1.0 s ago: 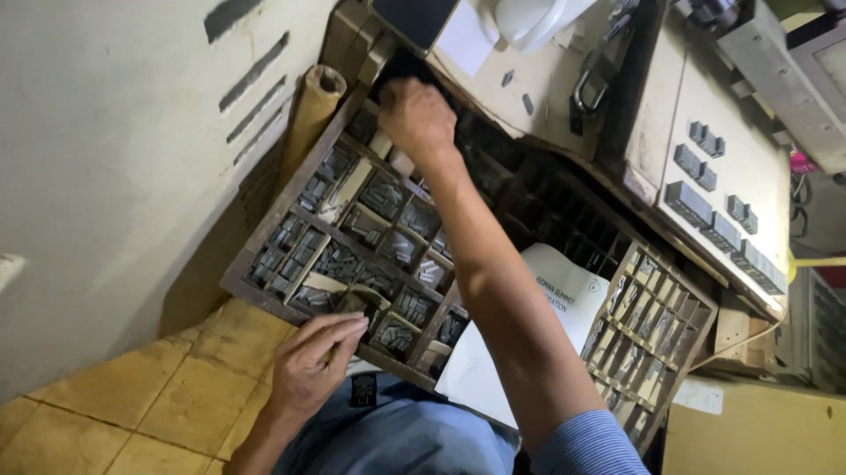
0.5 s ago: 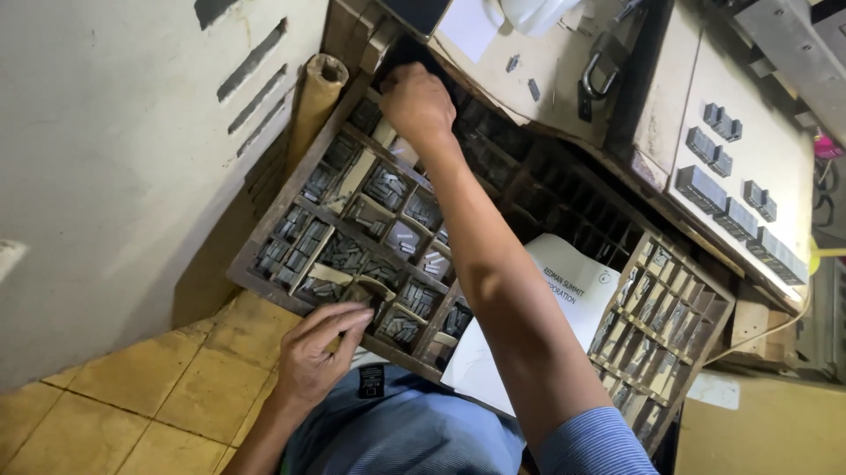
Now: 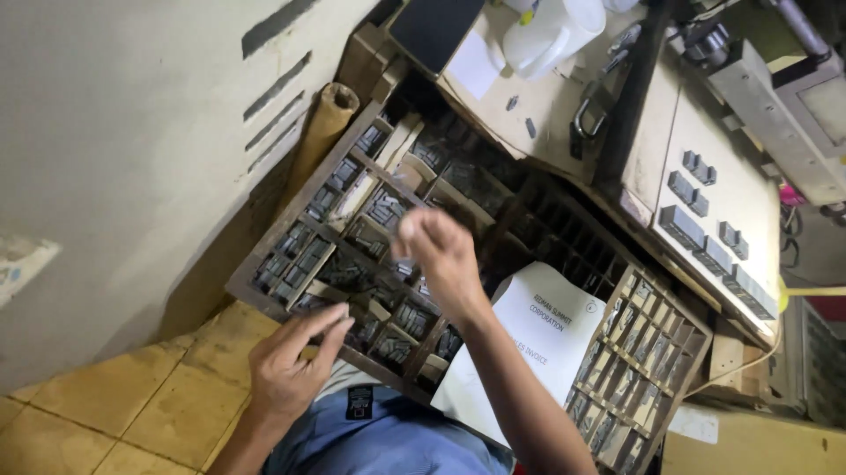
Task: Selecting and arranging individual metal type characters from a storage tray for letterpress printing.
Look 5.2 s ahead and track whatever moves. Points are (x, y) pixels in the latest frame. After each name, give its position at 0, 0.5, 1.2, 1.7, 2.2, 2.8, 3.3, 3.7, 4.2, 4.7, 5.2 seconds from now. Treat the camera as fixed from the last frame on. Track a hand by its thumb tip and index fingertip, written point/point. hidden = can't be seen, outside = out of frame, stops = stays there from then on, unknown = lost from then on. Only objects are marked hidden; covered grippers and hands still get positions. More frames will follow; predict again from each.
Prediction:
small row of metal type characters: (349, 317) (406, 323) (381, 333) (363, 327) (342, 332) (339, 332) (328, 326) (331, 326) (339, 306) (397, 322) (416, 334)
single metal type character: (398, 239) (416, 316) hidden hidden hidden hidden hidden hidden hidden hidden hidden
single metal type character: hidden hidden hidden hidden hidden hidden hidden hidden (405, 205) (410, 309) hidden
left hand: (351, 328)/(348, 309) (402, 333)/(403, 315) (382, 329)/(382, 322) (364, 328)/(360, 315) (349, 336)/(329, 303) (339, 344)/(337, 329) (331, 335)/(319, 310) (339, 334)/(328, 313) (344, 323)/(342, 309) (398, 328)/(394, 309) (420, 336)/(424, 311)
right hand: (404, 223)/(397, 237) (429, 321)/(421, 307) (405, 332)/(391, 333) (383, 349)/(372, 358) (367, 374)/(349, 364) (426, 184)/(420, 180) (415, 122)/(419, 114) (429, 119)/(429, 123) (420, 202)/(414, 200) (424, 312)/(418, 300) (416, 327)/(410, 332)

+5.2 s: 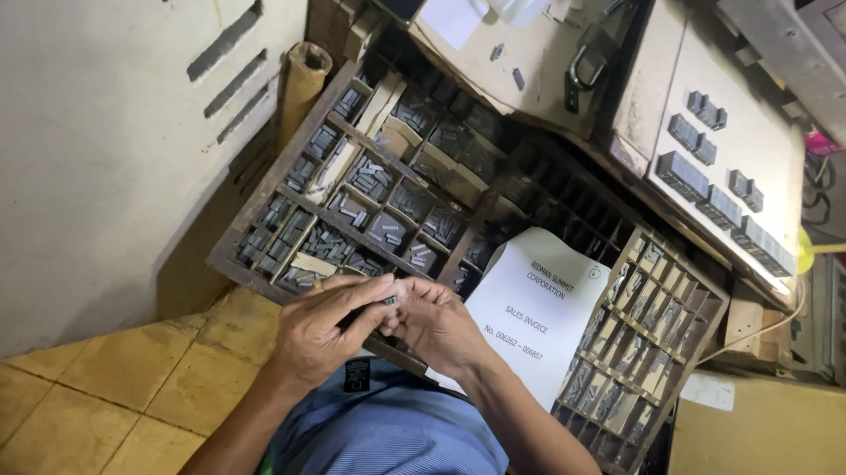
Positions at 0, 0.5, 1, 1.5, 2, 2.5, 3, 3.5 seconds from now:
small row of metal type characters: (390, 300) (383, 293) (367, 300) (341, 304) (333, 305) (330, 306) (327, 311) (322, 308)
left hand: (392, 301)/(392, 274) (383, 295)/(387, 266) (359, 309)/(370, 299) (335, 317)/(342, 300) (337, 313)/(344, 292) (330, 309)/(337, 291) (341, 304)/(334, 294) (338, 309)/(324, 293)
right hand: (393, 292)/(386, 299) (393, 292)/(389, 298) (382, 310)/(371, 307) (328, 211)/(341, 219) (336, 157)/(328, 137) (350, 120)/(347, 95) (351, 107)/(354, 103) (342, 111)/(362, 91)

